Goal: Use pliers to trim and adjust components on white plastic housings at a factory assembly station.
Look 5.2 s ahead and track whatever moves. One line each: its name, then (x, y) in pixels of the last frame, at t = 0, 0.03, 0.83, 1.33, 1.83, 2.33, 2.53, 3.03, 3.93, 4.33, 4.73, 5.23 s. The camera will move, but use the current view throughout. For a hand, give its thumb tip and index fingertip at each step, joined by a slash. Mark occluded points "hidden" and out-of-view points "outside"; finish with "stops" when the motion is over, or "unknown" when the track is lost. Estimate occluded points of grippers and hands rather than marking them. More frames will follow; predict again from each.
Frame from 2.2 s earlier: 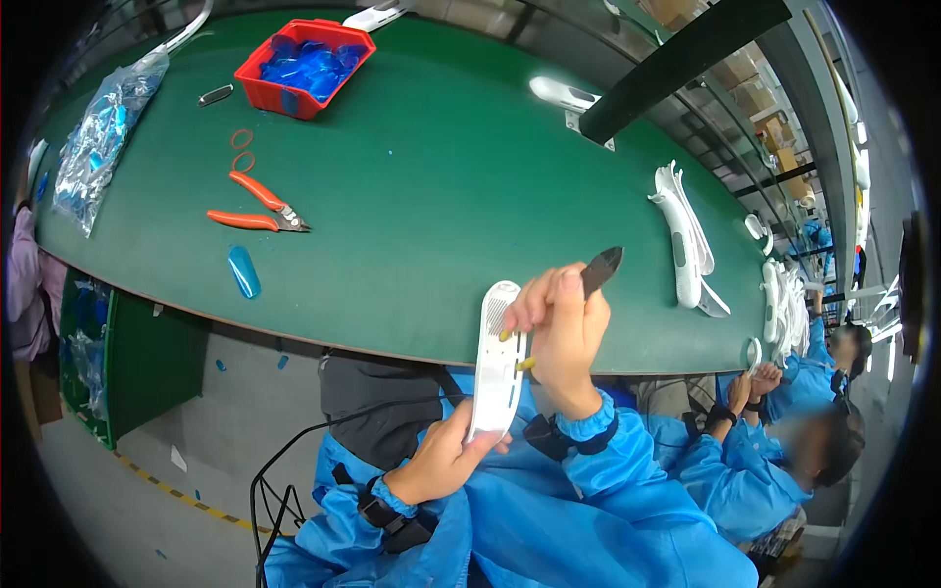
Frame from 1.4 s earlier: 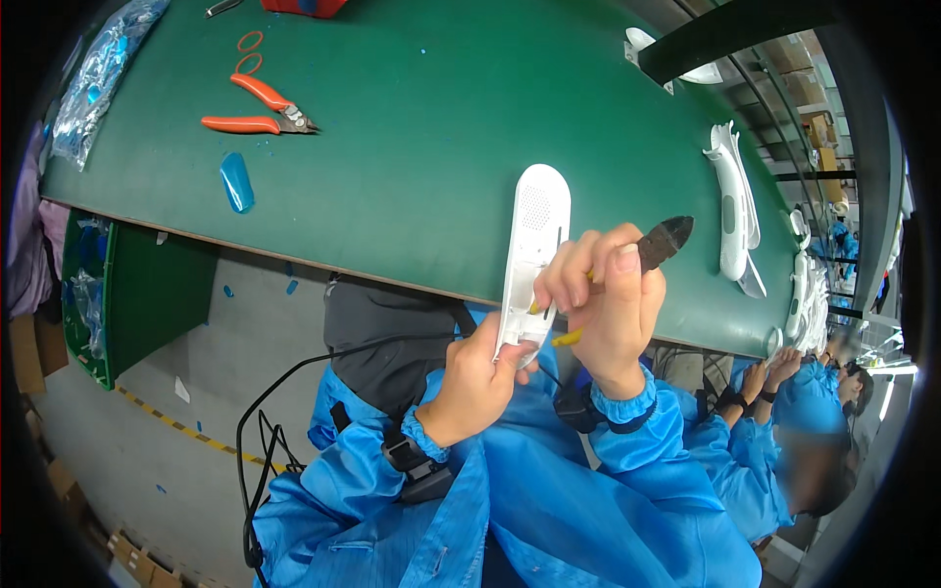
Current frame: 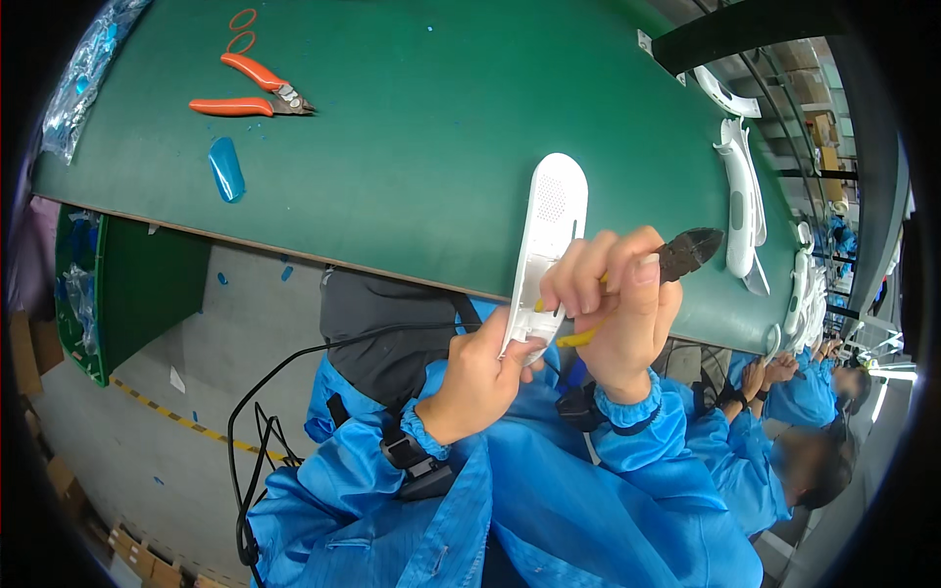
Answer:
yellow-handled cutting pliers: (656, 266) (655, 266) (670, 282) (666, 286) (653, 292) (655, 300) (659, 298) (664, 265) (713, 310) (654, 268) (724, 114) outside
white plastic housing: (547, 257) (547, 257) (549, 260) (548, 259) (548, 258) (548, 257) (547, 257) (548, 254) (553, 252) (611, 219) (646, 54) outside
left hand: (530, 335)/(534, 320) (530, 335)/(534, 319) (531, 336)/(535, 318) (530, 335)/(534, 319) (530, 335)/(535, 320) (528, 332)/(533, 319) (528, 334)/(534, 318) (534, 334)/(544, 321) (528, 340)/(535, 302) (566, 351)/(573, 261) (526, 241)/(528, 165) (496, 200)/(509, 178)
right hand: (648, 260)/(612, 280) (647, 260)/(611, 280) (668, 272)/(632, 290) (664, 281)/(625, 297) (641, 288)/(611, 298) (646, 292)/(617, 306) (647, 295)/(617, 310) (663, 246)/(624, 274) (666, 312)/(660, 280) (620, 288)/(596, 231) (661, 133)/(670, 71) outside

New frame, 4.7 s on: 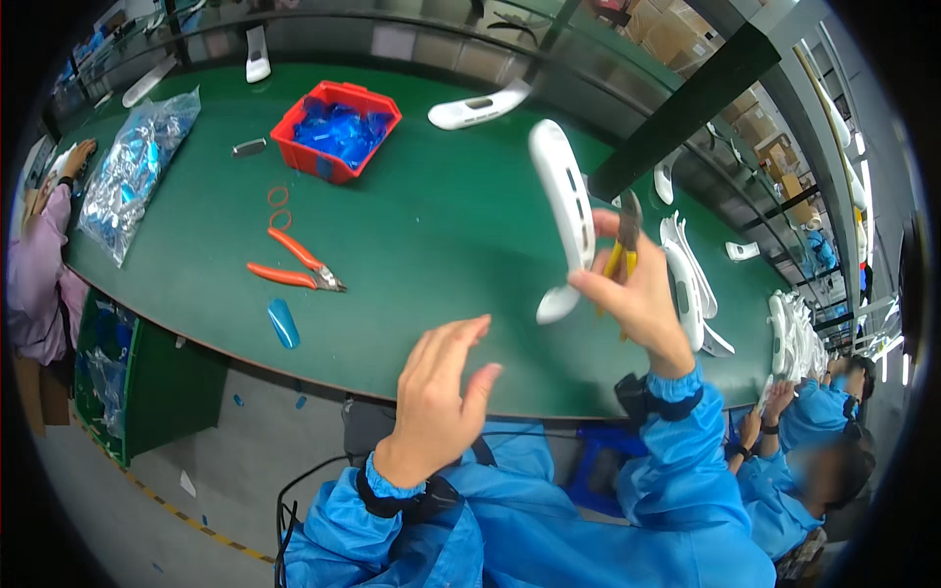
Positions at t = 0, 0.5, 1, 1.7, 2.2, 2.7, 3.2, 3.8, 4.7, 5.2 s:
yellow-handled cutting pliers: (626, 244) (542, 106) (709, 190) (726, 202) (739, 241) (546, 130) (548, 170) (611, 299) (575, 352) (576, 351)
white plastic housing: (568, 213) (524, 108) (627, 233) stops
white plastic housing: (665, 179) (665, 179) (665, 179) (712, 192) (706, 319) (473, 329) (474, 359) (513, 399) (507, 404) (507, 403)
white plastic housing with gray window: (479, 107) (479, 107) (479, 107) (479, 107) (479, 107) (608, 146) (572, 137) (577, 224) stops
left hand: (494, 370)/(488, 323) (474, 344)/(481, 328) (462, 348)/(469, 336) (464, 347)/(472, 335) (531, 372)/(524, 325) (465, 360)/(500, 345) (438, 379)/(502, 368) (484, 409)/(537, 421) stops
right hand: (579, 277)/(584, 223) (551, 128)/(549, 110) (699, 196)/(705, 197) (715, 201)/(726, 205) (723, 253)/(711, 255) (558, 140)/(558, 138) (574, 178)/(568, 174) (609, 305)/(586, 306) (562, 350)/(543, 358) (563, 351)/(542, 359)

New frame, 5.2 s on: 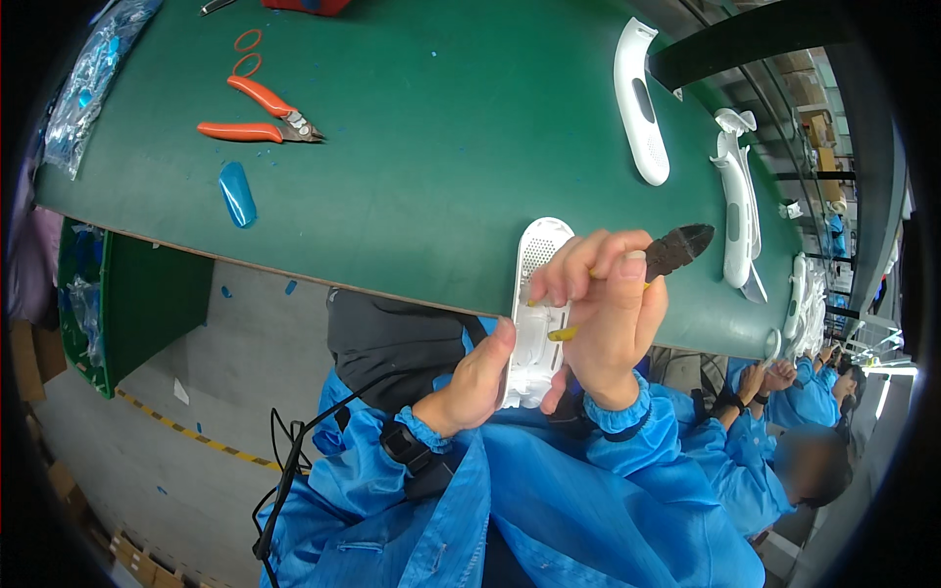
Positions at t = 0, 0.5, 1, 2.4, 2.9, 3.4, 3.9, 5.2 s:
yellow-handled cutting pliers: (647, 260) (650, 276) (620, 286) (655, 282) (652, 272) (663, 260) (656, 248) (649, 255)
left hand: (495, 313)/(569, 330) (499, 316)/(564, 325) (500, 315)/(568, 344) (504, 318)/(564, 365) (508, 317)/(566, 363) (508, 318)/(571, 353) (510, 319)/(571, 352) (506, 328)/(563, 342)
right hand: (632, 257)/(597, 262) (633, 267)/(600, 274) (608, 278)/(582, 285) (640, 268)/(610, 276) (642, 259)/(614, 272) (654, 248)/(621, 262) (649, 232)/(617, 256) (630, 240)/(606, 260)

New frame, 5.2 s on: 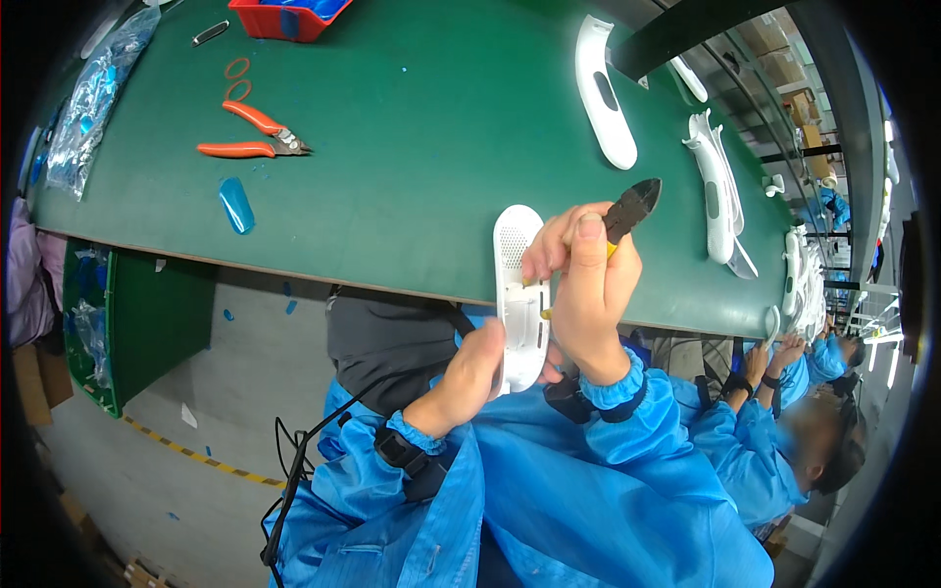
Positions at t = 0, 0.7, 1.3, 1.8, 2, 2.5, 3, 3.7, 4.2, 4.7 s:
yellow-handled cutting pliers: (610, 228) (595, 235) (597, 245) (599, 275) (611, 251) (605, 260) (585, 291) (617, 248) (609, 251) (606, 267)
white plastic housing: (522, 301) (512, 265) (512, 266) (512, 264) (514, 264) (510, 263) (512, 266) (516, 274) (532, 266) (529, 265)
left hand: (486, 315)/(547, 328) (503, 333)/(504, 317) (503, 334)/(505, 321) (499, 336)/(503, 318) (501, 337)/(504, 321) (500, 334)/(502, 326) (498, 338)/(505, 323) (513, 336)/(525, 329) (526, 336)/(537, 336) (525, 339)/(535, 339)
right hand: (589, 215)/(570, 238) (582, 226)/(555, 245) (581, 235)/(553, 258) (579, 263)/(558, 280) (598, 246)/(571, 269) (594, 263)/(565, 276) (579, 286)/(554, 297) (594, 241)/(569, 257) (595, 239)/(568, 255) (584, 260)/(563, 272)

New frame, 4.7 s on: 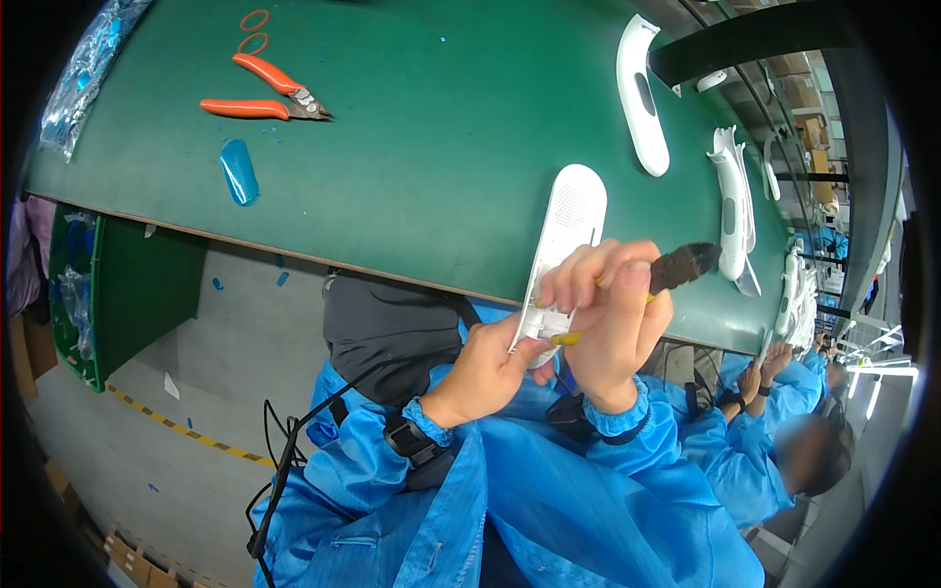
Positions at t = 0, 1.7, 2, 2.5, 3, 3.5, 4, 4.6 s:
yellow-handled cutting pliers: (650, 276) outside outside outside (603, 282) (688, 234) (682, 227) (639, 258)
white plastic housing: (560, 262) outside outside (674, 12) (747, 107) stops
white plastic housing: hidden outside outside outside (520, 187) (540, 307) stops
left hand: (544, 336)/(552, 337) (481, 196)/(486, 172) (486, 197)/(490, 182) (487, 195)/(491, 176) (447, 158)/(538, 161) (495, 307)/(556, 309) (487, 292)/(567, 322) (499, 295)/(570, 323)
right hand: (630, 266)/(605, 275) outside outside outside (580, 293)/(555, 271) (691, 237)/(637, 215) (698, 239)/(639, 201) (626, 250)/(592, 251)

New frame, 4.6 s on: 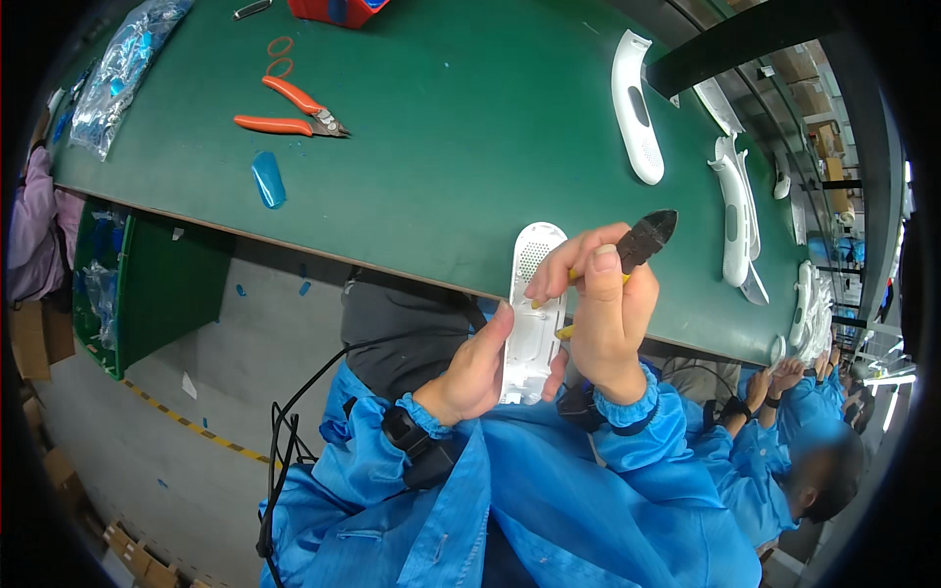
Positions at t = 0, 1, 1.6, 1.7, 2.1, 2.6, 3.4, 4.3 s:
yellow-handled cutting pliers: (619, 257) (627, 248) (612, 259) (642, 270) (638, 264) (638, 263) (624, 250) (622, 248)
white plastic housing: (532, 313) (534, 310) (535, 312) (535, 310) (537, 311) (537, 311) (538, 312) (534, 262)
left hand: (497, 297)/(565, 326) (500, 302)/(565, 322) (501, 300)/(561, 316) (502, 299)/(563, 323) (506, 305)/(567, 330) (506, 305)/(566, 338) (511, 325)/(559, 331) (529, 327)/(533, 315)
right hand: (604, 250)/(576, 253) (616, 238)/(587, 253) (601, 251)/(576, 264) (615, 253)/(589, 265) (629, 249)/(602, 260) (623, 248)/(598, 259) (610, 236)/(587, 238) (609, 235)/(583, 244)

